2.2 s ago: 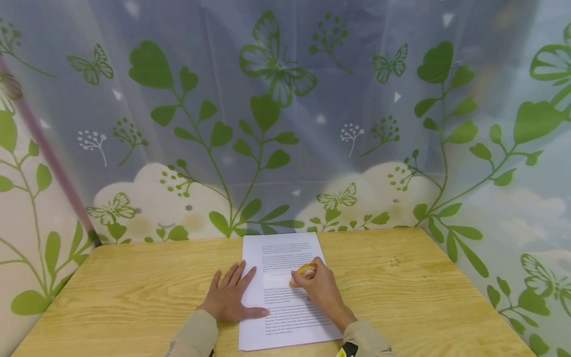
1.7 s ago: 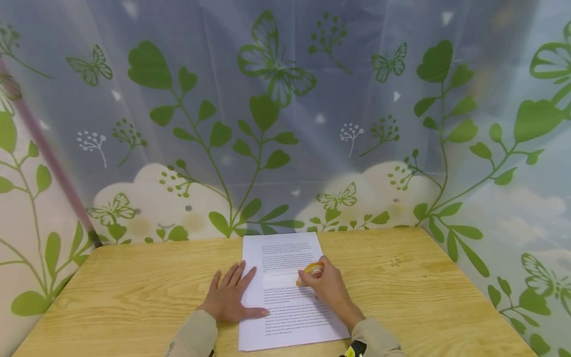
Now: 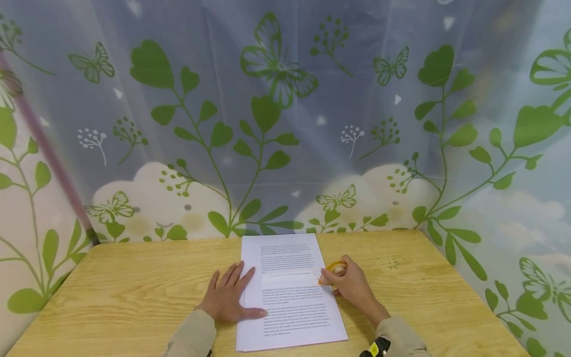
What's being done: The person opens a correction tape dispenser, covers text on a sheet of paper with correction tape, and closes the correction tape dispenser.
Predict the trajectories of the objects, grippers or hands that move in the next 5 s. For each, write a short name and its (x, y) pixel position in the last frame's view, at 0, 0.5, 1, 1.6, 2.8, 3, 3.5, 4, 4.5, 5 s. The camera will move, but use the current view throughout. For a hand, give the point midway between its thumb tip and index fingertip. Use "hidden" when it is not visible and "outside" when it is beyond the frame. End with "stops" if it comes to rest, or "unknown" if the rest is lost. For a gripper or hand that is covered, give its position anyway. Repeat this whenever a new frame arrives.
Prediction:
yellow correction tape dispenser: (336, 269) (345, 267) (339, 268) (284, 275) (280, 275) (282, 275) (290, 275) (297, 275) (305, 275) (312, 273)
right hand: (327, 264) (337, 258) (326, 258) (278, 267) (273, 271) (277, 271) (282, 270) (290, 270) (297, 270) (304, 269)

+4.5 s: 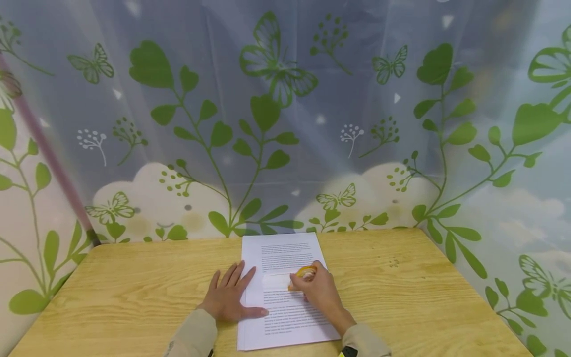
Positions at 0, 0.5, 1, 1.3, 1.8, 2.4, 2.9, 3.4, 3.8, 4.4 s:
yellow correction tape dispenser: (305, 274) (313, 272) (320, 272) (326, 271) (334, 270) (342, 270) (347, 269) (342, 269) (336, 270) (337, 269)
right hand: (297, 269) (305, 268) (312, 267) (317, 266) (325, 265) (331, 262) (336, 260) (330, 262) stops

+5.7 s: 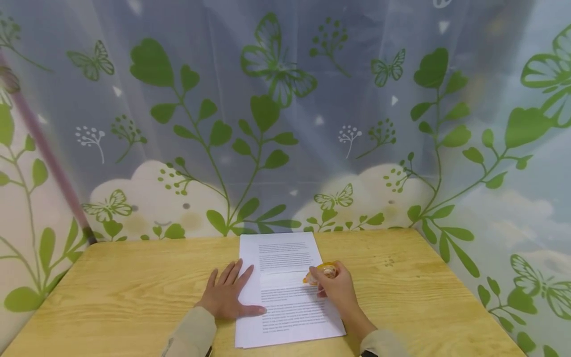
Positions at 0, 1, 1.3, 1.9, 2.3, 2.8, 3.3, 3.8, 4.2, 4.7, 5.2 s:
yellow correction tape dispenser: (325, 271) (279, 275) (277, 275) (280, 275) (286, 275) (293, 275) (298, 275) (301, 275) (306, 275) (311, 275) (318, 274)
right hand: (315, 261) (273, 268) (271, 269) (274, 270) (279, 270) (286, 270) (292, 271) (295, 271) (300, 271) (304, 270) (310, 268)

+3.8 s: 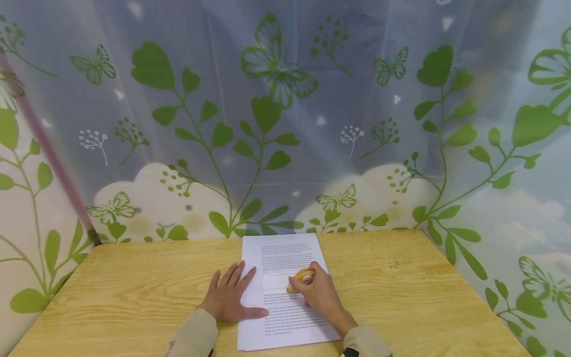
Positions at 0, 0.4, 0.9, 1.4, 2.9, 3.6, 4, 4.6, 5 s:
yellow correction tape dispenser: (303, 277) (309, 276) (314, 277) (321, 276) (343, 274) (348, 271) (303, 277) (283, 281) (280, 282)
right hand: (297, 272) (302, 272) (306, 272) (312, 270) (333, 264) (338, 258) (296, 264) (276, 274) (273, 273)

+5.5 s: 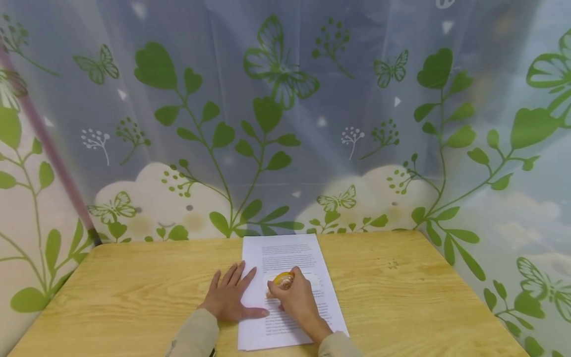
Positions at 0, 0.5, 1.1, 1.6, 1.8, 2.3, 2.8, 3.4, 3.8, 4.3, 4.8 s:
yellow correction tape dispenser: (283, 281) (290, 279) (299, 280) (307, 279) (312, 279) (320, 277) (330, 276) (340, 276) (344, 275) (350, 273) (343, 278)
right hand: (276, 275) (283, 274) (291, 274) (300, 273) (304, 273) (311, 271) (320, 269) (330, 272) (334, 265) (341, 263) (332, 265)

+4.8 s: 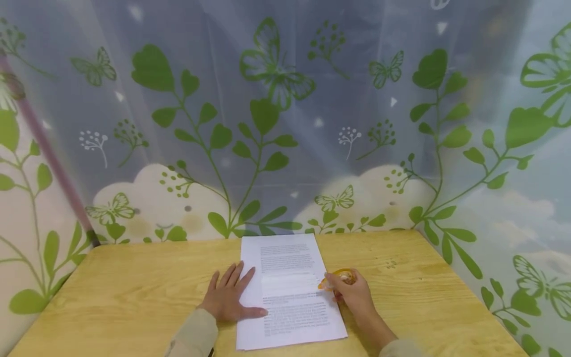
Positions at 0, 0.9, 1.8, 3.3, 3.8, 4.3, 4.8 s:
yellow correction tape dispenser: (341, 278) (283, 283) (279, 283) (301, 281) (314, 279) (322, 277) (284, 281)
right hand: (330, 265) (276, 275) (273, 278) (294, 276) (305, 274) (311, 269) (277, 274)

